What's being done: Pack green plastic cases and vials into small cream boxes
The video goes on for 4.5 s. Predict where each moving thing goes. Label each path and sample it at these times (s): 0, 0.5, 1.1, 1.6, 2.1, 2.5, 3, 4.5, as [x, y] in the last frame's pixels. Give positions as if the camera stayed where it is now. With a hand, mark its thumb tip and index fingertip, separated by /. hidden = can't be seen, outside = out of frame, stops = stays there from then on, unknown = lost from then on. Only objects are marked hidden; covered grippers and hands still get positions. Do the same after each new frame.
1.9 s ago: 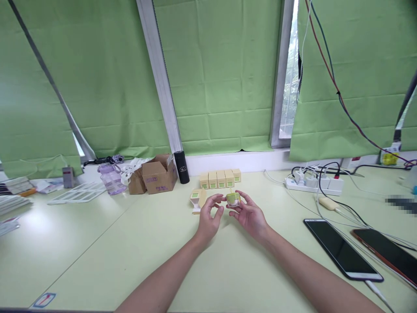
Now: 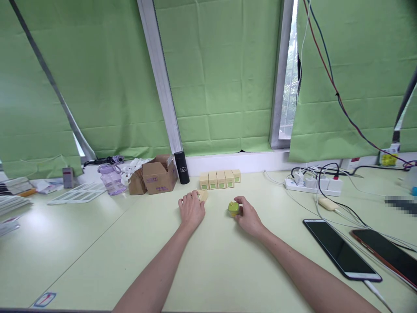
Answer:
small cream box: [202, 197] [214, 186] [231, 194] [226, 207] [226, 210] [225, 201] [222, 201] [226, 200]
left hand: [200, 202]/[198, 195] [210, 198]/[209, 187] [221, 210]/[221, 200] [219, 208]/[218, 195] [220, 209]/[219, 199] [222, 208]/[217, 194] [219, 200]/[209, 186] [224, 208]/[223, 196]
right hand: [236, 217]/[234, 202] [231, 209]/[233, 196] [232, 204]/[235, 192] [239, 212]/[230, 196] [241, 206]/[236, 190] [240, 206]/[236, 191] [238, 208]/[234, 193] [235, 207]/[231, 193]

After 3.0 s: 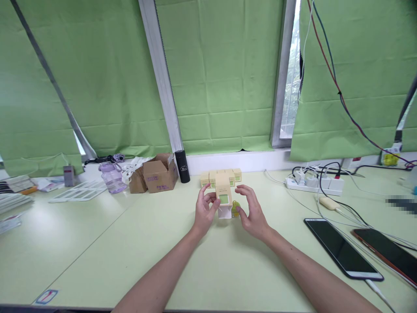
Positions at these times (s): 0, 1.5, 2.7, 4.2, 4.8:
left hand: [220, 199]/[210, 185] [225, 206]/[224, 194] stops

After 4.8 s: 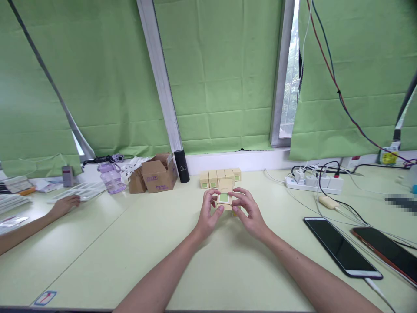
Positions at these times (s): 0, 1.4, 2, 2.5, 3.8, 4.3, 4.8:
small cream box: [225, 197] [225, 196] [225, 195] [225, 195] [216, 189] [219, 204] hidden
left hand: [223, 205]/[220, 195] [223, 203]/[220, 195] [223, 202]/[220, 196] [223, 201]/[220, 196] [220, 198]/[215, 193] [217, 204]/[215, 198] unknown
right hand: [234, 206]/[229, 194] [231, 207]/[228, 195] [232, 205]/[228, 195] [232, 205]/[228, 196] [230, 214]/[225, 197] [239, 212]/[233, 198] [240, 209]/[237, 199]

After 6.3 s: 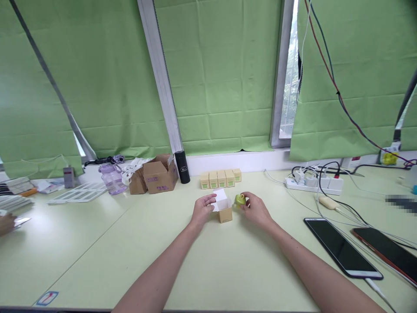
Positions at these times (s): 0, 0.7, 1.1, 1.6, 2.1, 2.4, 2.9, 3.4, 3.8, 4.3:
green plastic case: [240, 201] [233, 195] [234, 195] [233, 201] [231, 208] [230, 210] [230, 211] stops
small cream box: [224, 210] [231, 217] stops
left hand: [214, 209]/[217, 196] [220, 213]/[225, 200] stops
right hand: [244, 206]/[240, 197] [236, 200]/[233, 188] [239, 200]/[234, 189] [237, 206]/[231, 196] [238, 214]/[233, 206] [235, 213]/[233, 209] [235, 205]/[232, 208] [233, 208]/[231, 211] [234, 208]/[230, 212] [241, 197]/[240, 197]

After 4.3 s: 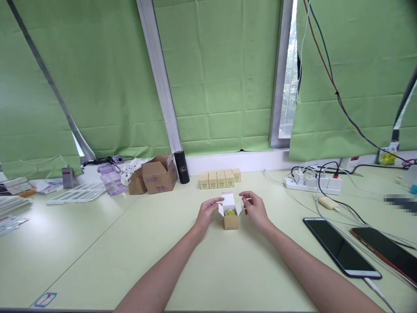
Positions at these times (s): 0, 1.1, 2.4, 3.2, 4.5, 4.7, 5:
left hand: [220, 206]/[225, 200] [229, 208]/[224, 202] [229, 209]/[223, 202] [230, 209]/[222, 201] [230, 209]/[224, 207] [230, 210]/[224, 207] [227, 208]/[224, 207]
right hand: [240, 197]/[239, 197] [242, 209]/[239, 198] [237, 207]/[237, 198] [233, 209]/[235, 199] [236, 206]/[234, 200] [234, 206]/[233, 204] [232, 209]/[233, 209]

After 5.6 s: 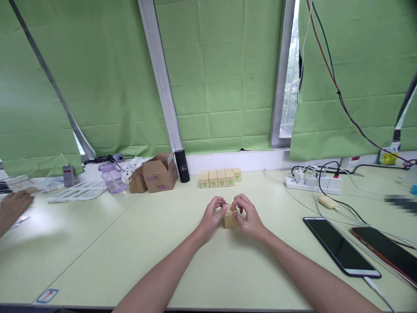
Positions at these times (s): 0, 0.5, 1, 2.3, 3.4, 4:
left hand: [228, 206]/[226, 205] [228, 208]/[226, 205] [229, 210]/[226, 205] [218, 205]/[218, 198] [215, 207]/[216, 203] [211, 207]/[214, 202]
right hand: [234, 213]/[234, 213] [234, 208]/[234, 201] [235, 210]/[233, 201] [238, 207]/[236, 199] [244, 213]/[238, 201] [233, 217]/[232, 201]

